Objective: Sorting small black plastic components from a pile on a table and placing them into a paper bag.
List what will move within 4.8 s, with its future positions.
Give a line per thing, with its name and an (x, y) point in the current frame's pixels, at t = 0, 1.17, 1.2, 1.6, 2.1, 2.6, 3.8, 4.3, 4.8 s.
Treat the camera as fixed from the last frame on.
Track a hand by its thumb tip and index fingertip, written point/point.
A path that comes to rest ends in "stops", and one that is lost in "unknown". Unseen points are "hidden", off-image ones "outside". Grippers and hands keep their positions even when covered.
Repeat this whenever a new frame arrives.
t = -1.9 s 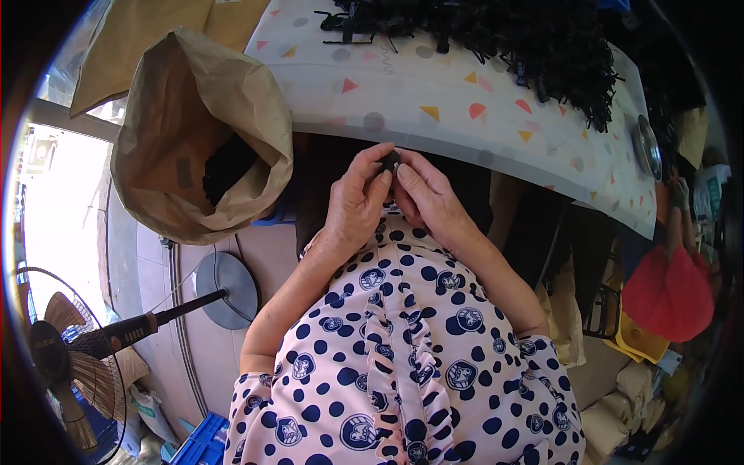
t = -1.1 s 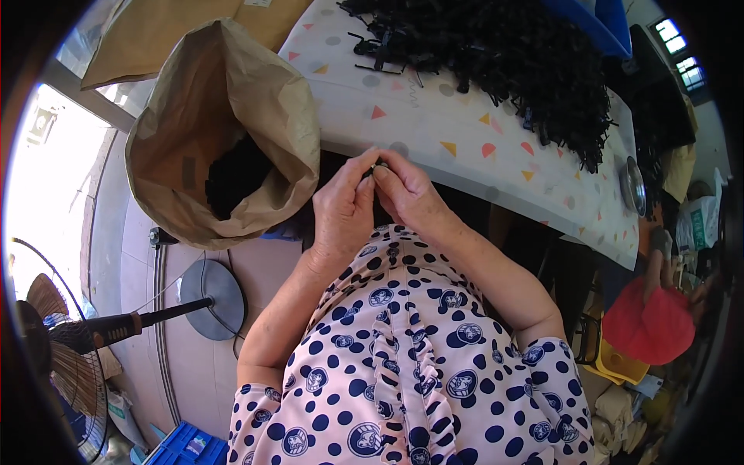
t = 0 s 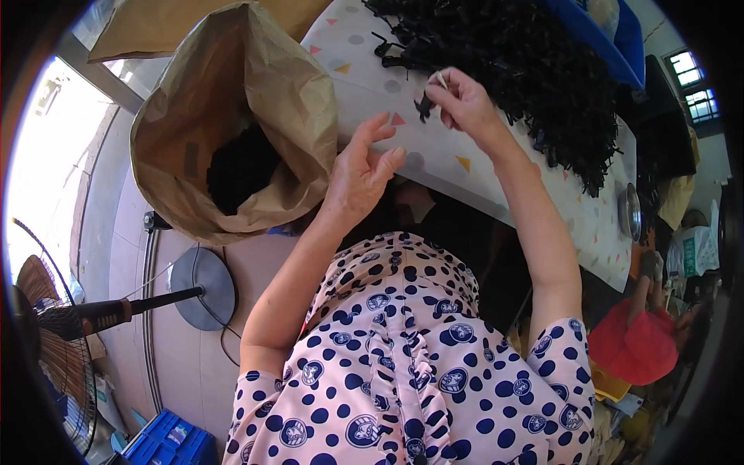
small black plastic part: (424, 106) (417, 195) (417, 195) (411, 206) (402, 190) (412, 215) (353, 175) hidden hidden
thin metal trimming blade: (442, 81) hidden hidden hidden (448, 199) (434, 203) hidden hidden (483, 132)
left hand: (398, 153)/(384, 122) (414, 206)/(421, 185) (414, 206)/(421, 185) (406, 214)/(420, 190) (401, 198)/(400, 169) (412, 230)/(420, 200) (347, 185)/(343, 161) (279, 168)/(274, 140) (420, 201)/(420, 140)
right hand: (426, 89)/(428, 89) (425, 204)/(413, 191) (424, 203)/(412, 191) (418, 201)/(410, 188) (430, 203)/(423, 195) (421, 214)/(420, 218) (393, 162)/(389, 153) (445, 79)/(453, 71) (472, 129)/(470, 144)

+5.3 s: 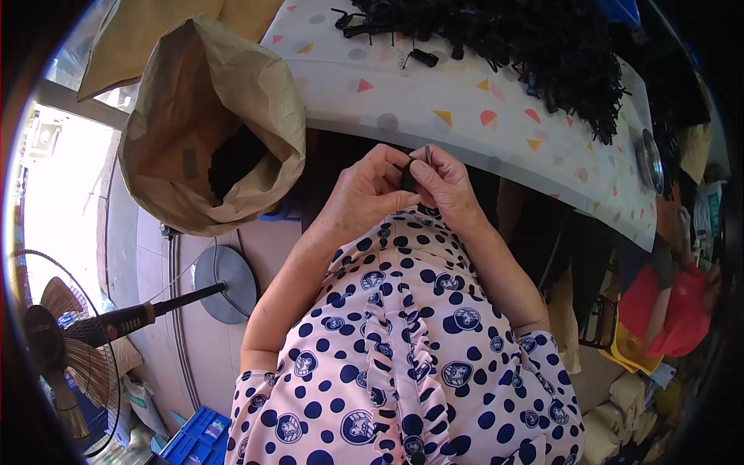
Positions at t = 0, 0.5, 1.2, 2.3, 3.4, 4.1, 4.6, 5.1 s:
small black plastic part: (409, 177) (389, 171) (387, 173) (396, 189) (222, 148) hidden hidden hidden
small black plastic part: (423, 57) (423, 57) (423, 57) (423, 57) (423, 57) (394, 203) (390, 180) (383, 187)
thin metal trimming blade: (428, 155) hidden hidden (417, 177) hidden hidden (413, 187) hidden
left hand: (411, 198)/(409, 164) (396, 187)/(394, 161) (387, 181)/(394, 155) (397, 205)/(409, 173) (242, 154)/(226, 133) (369, 198)/(404, 169) (398, 194)/(398, 166) (392, 201)/(389, 175)
right hand: (413, 162)/(406, 165) (402, 175)/(391, 164) (397, 168)/(387, 160) (401, 186)/(403, 190) (427, 74)/(436, 62) (412, 200)/(396, 177) (410, 198)/(408, 177) (399, 192)/(394, 193)

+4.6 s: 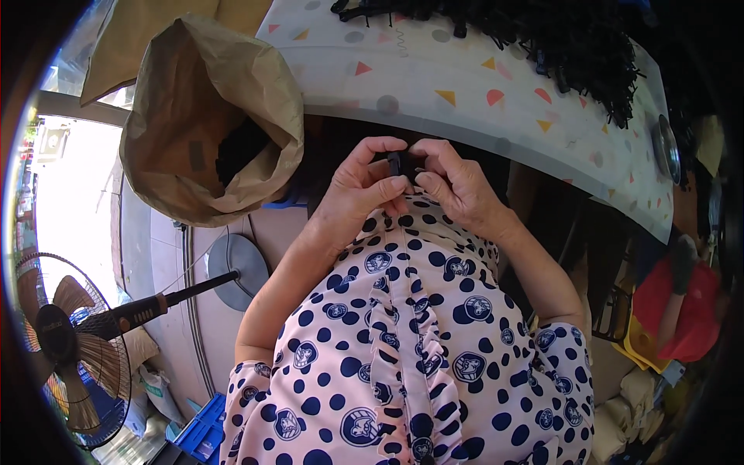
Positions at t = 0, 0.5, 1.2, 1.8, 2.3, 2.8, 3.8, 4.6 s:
small black plastic part: (394, 164) (388, 172) (384, 159) (406, 183) (396, 163) (396, 155) hidden hidden
thin metal trimming blade: (418, 171) hidden hidden (428, 156) hidden hidden (397, 46) hidden
left hand: (402, 179)/(402, 149) (398, 186)/(395, 159) (395, 169)/(386, 145) (401, 174)/(420, 156) (396, 180)/(403, 148) (392, 173)/(396, 140) (344, 156)/(347, 141) (398, 169)/(405, 159)
right hand: (416, 183)/(413, 161) (405, 176)/(400, 178) (407, 165)/(398, 165) (421, 167)/(407, 161) (412, 163)/(396, 153) (402, 159)/(386, 148) (402, 46)/(402, 39) (372, 46)/(359, 35)

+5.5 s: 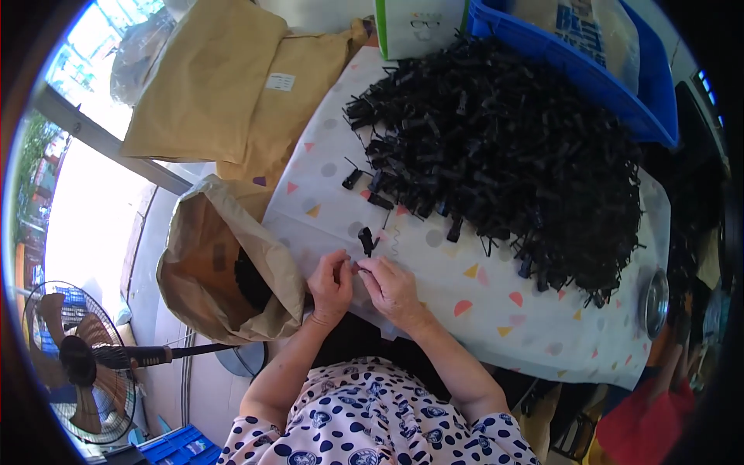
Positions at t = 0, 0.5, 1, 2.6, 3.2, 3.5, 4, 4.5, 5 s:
small black plastic part: (366, 241) (371, 251) (358, 312) (361, 351) (350, 350) (363, 370) (366, 353) (365, 353) (268, 303)
thin metal trimming blade: hidden hidden hidden hidden (364, 364) (382, 355) hidden hidden hidden
left hand: (345, 262)/(344, 255) (356, 270)/(349, 259) (367, 332)/(361, 291) (362, 355)/(362, 343) (345, 354)/(359, 330) (356, 371)/(376, 353) (363, 363)/(369, 345) (358, 362)/(365, 347) (273, 314)/(269, 297)
right hand: (366, 275)/(364, 266) (369, 283)/(369, 277) (366, 333)/(364, 331) (367, 356)/(365, 352) (373, 360)/(370, 352) (372, 366)/(366, 354) (375, 360)/(368, 347) (366, 358)/(357, 344) (381, 256)/(377, 239)

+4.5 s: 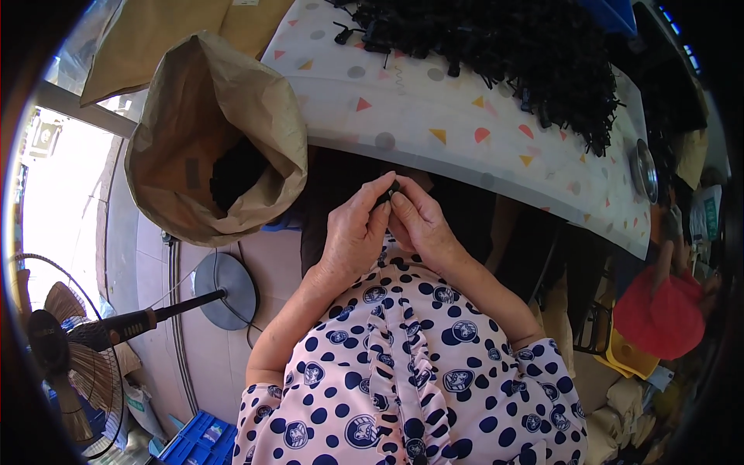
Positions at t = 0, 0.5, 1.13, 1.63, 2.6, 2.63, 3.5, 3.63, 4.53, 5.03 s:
small black plastic part: (391, 189) (259, 166) hidden hidden hidden hidden hidden hidden hidden hidden
small black plastic part: (378, 46) (378, 46) (365, 115) (404, 162) (363, 166) (355, 161) (395, 202) (393, 200) (398, 184) (395, 189)
thin metal trimming blade: hidden hidden (409, 120) (429, 158) hidden hidden hidden hidden hidden hidden
left hand: (384, 203)/(392, 176) (267, 178)/(263, 151) (380, 147)/(354, 100) (411, 178)/(411, 150) (370, 175)/(365, 158) (366, 169)/(361, 152) (393, 201)/(406, 181) (390, 205)/(400, 186) (393, 198)/(400, 172) (394, 198)/(403, 172)
right hand: (395, 191)/(378, 184) (383, 94)/(375, 82) (393, 126)/(389, 124) (417, 161)/(413, 164) (382, 174)/(381, 173) (383, 172)/(381, 172) (395, 198)/(386, 196) (396, 200)/(390, 197) (410, 188)/(392, 175) (402, 185)/(387, 178)

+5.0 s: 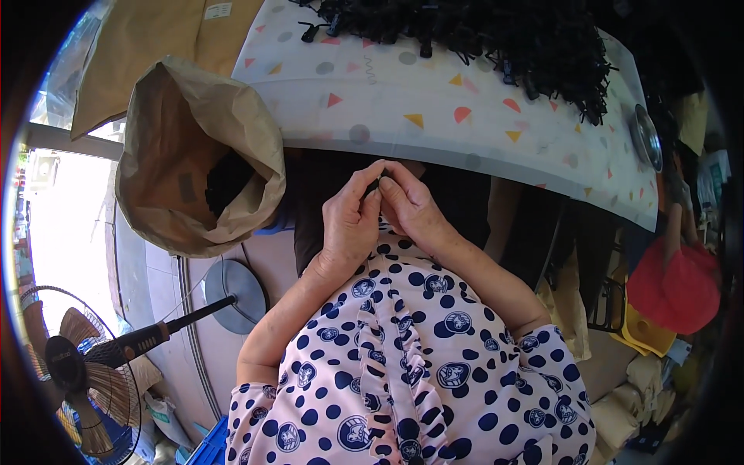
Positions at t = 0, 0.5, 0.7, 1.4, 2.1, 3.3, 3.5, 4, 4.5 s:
small black plastic part: (374, 184) (212, 188) hidden hidden hidden hidden hidden hidden hidden
thin metal trimming blade: hidden hidden hidden hidden (480, 12) hidden hidden hidden (402, 176)
left hand: (376, 193)/(381, 165) (217, 194)/(210, 173) (224, 198)/(220, 176) (249, 189)/(245, 171) (268, 175)/(250, 149) (376, 208)/(370, 185) (376, 210)/(370, 189) (371, 201)/(368, 180) (358, 196)/(369, 169)
right hand: (382, 179)/(367, 173) (419, 59)/(442, 56) (427, 60)/(445, 59) (438, 63)/(425, 54) (466, 9)/(461, 14) (380, 199)/(376, 201) (380, 202)/(375, 202) (379, 193)/(374, 192) (385, 188)/(380, 183)

